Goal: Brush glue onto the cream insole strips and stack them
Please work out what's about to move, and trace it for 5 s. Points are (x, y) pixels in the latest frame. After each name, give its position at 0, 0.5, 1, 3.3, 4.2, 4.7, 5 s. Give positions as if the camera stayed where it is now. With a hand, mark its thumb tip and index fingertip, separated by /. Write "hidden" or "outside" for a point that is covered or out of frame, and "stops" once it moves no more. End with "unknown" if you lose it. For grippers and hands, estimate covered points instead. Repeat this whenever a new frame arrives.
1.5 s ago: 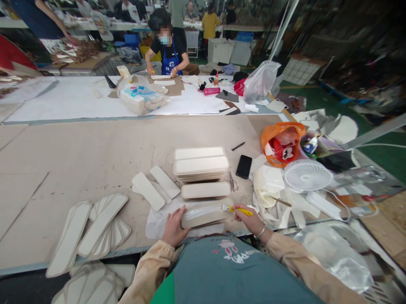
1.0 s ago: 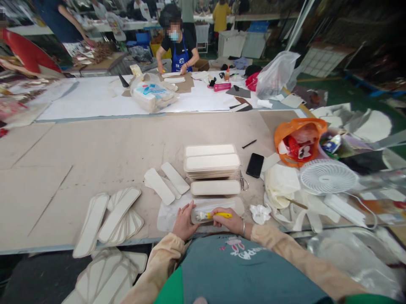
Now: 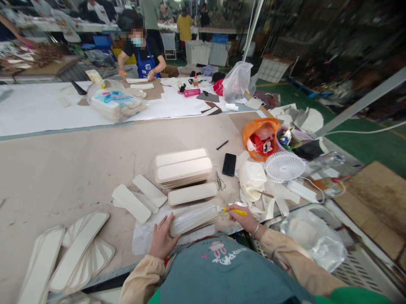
yellow-handled glue brush: (232, 210) (225, 209) (217, 218) (242, 207) (242, 209) (246, 206) (244, 206)
cream insole strip: (132, 203) (132, 203) (132, 203) (132, 203) (130, 203) (125, 201) (174, 215)
left hand: (175, 234)/(172, 213) (175, 234)/(172, 213) (176, 235)/(172, 213) (176, 241)/(173, 218) (144, 218)/(145, 213) (118, 219)/(121, 215) (142, 237)/(148, 235)
right hand: (230, 212)/(226, 212) (224, 210)/(220, 209) (217, 220)/(214, 220) (240, 210)/(237, 206) (238, 208)/(237, 206) (243, 207)/(241, 202) (240, 208)/(240, 205)

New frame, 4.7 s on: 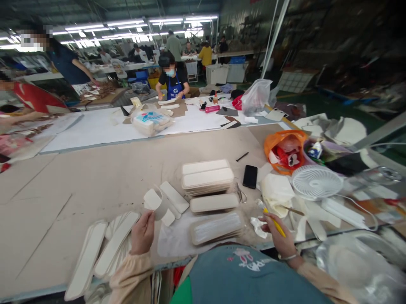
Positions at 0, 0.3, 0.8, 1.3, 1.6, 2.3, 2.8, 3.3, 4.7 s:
yellow-handled glue brush: (271, 220) (269, 219) (267, 225) (251, 211) (248, 210) (249, 213) (247, 212) (246, 213) (285, 214)
cream insole strip: (157, 203) (200, 219) (231, 241) (220, 230) (219, 227) (218, 227) (216, 226) (217, 226) (246, 222)
beige oblong backing piece: (217, 227) (217, 227) (217, 227) hidden hidden hidden hidden hidden (246, 223)
left hand: (154, 216)/(156, 214) (176, 231)/(180, 232) (204, 241)/(203, 247) (196, 232)/(196, 237) (194, 231)/(194, 236) (194, 231)/(194, 236) (195, 233)/(192, 229) (195, 234)/(192, 232) (226, 230)/(220, 224)
right hand: (268, 220)/(265, 215) (265, 221)/(264, 218) (258, 231)/(264, 227) (241, 214)/(247, 213) (238, 213)/(244, 211) (241, 217)/(245, 215) (239, 218)/(243, 214) (238, 218)/(242, 214) (276, 214)/(281, 214)

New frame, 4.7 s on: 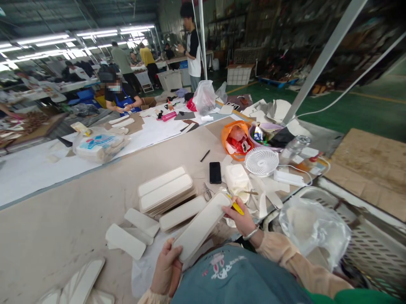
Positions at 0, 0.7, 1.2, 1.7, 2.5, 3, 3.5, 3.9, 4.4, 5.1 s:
yellow-handled glue brush: (234, 204) (230, 196) (230, 197) (227, 197) (209, 198) (207, 196) (211, 217) (178, 241) (189, 235) (197, 231)
cream insole strip: (201, 227) (205, 231) (204, 233) (200, 229) (183, 215) stops
beige oblong backing piece: (201, 228) (205, 232) (204, 234) (200, 231) (182, 215) stops
left hand: (181, 245)/(178, 240) (193, 251)/(196, 243) (191, 251)/(193, 246) (177, 244)/(187, 239) (163, 225)/(163, 226) (162, 222)/(161, 220) (174, 265)/(166, 241) (176, 265)/(167, 244) stops
right hand: (225, 208)/(232, 205) (222, 202)/(230, 198) (221, 201)/(229, 197) (218, 202)/(225, 197) (202, 201)/(209, 199) (199, 200)/(205, 198) (208, 220)/(206, 218) (177, 243)/(176, 246) (187, 238)/(185, 240) (195, 234)/(194, 235)

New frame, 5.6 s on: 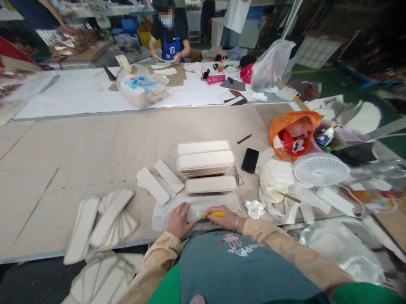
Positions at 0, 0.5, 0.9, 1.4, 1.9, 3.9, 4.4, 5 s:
yellow-handled glue brush: (211, 215) (243, 208) (252, 207) (246, 202) (209, 212) hidden hidden (257, 201)
cream insole strip: (154, 186) (154, 186) (154, 186) (154, 186) (154, 186) (149, 186) (146, 184) (211, 221)
left hand: (193, 222)/(190, 205) (193, 221)/(190, 205) (193, 221)/(190, 205) (193, 222)/(190, 205) (193, 224)/(190, 205) (170, 204)/(166, 192) (151, 198)/(156, 197) (192, 227)/(195, 233)
right hand: (209, 217)/(205, 218) (242, 208)/(238, 208) (249, 207)/(245, 206) (244, 202)/(241, 202) (207, 214)/(204, 214) unknown

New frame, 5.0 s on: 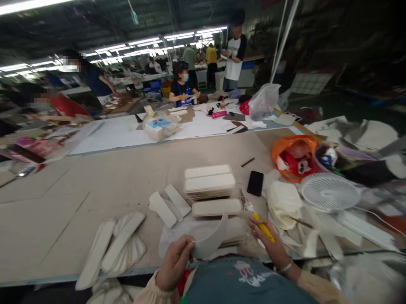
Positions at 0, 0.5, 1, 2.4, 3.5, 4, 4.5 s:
yellow-handled glue brush: (260, 224) (267, 234) (250, 226) (251, 224) (249, 227) (253, 228) (258, 229)
cream insole strip: (213, 241) (229, 244) (220, 232) (218, 230) (217, 232) (224, 233) (235, 235)
left hand: (193, 243)/(196, 252) (200, 246)/(199, 255) (196, 234)/(195, 240) (196, 238)/(192, 233) (198, 222)/(197, 220) (208, 181)/(206, 176) (221, 221)/(218, 220)
right hand: (259, 232)/(260, 228) (255, 237)/(262, 237) (242, 225)/(247, 226) (242, 226)/(247, 225) (243, 230)/(246, 227) unknown

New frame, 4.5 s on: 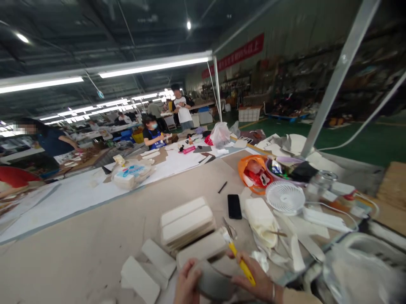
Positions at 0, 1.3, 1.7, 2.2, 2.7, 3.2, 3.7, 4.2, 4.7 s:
yellow-handled glue brush: (240, 260) (248, 250) (245, 250) (245, 249) (244, 249) (242, 247) (235, 243) (230, 239) (227, 232)
cream insole strip: (214, 279) (214, 277) (214, 278) (216, 274) (215, 275) (210, 274) (206, 265) (204, 261) (202, 250)
beige oblong backing piece: (214, 280) (215, 278) (214, 280) (215, 275) (215, 277) (210, 275) (206, 266) (203, 262) (202, 251)
left hand: (200, 268)/(198, 267) (186, 283)/(185, 273) (184, 286)/(182, 273) (187, 291)/(188, 284) (187, 293)/(186, 283) (185, 291)/(185, 280) (182, 280)/(182, 275) (180, 272)/(180, 269) (180, 262)/(178, 265)
right hand: (237, 280)/(239, 266) (243, 258)/(248, 255) (240, 259)/(246, 256) (238, 256)/(245, 252) (236, 256)/(243, 251) (234, 257)/(241, 251) (229, 249)/(235, 246) (225, 245)/(230, 243) (220, 237)/(226, 234)

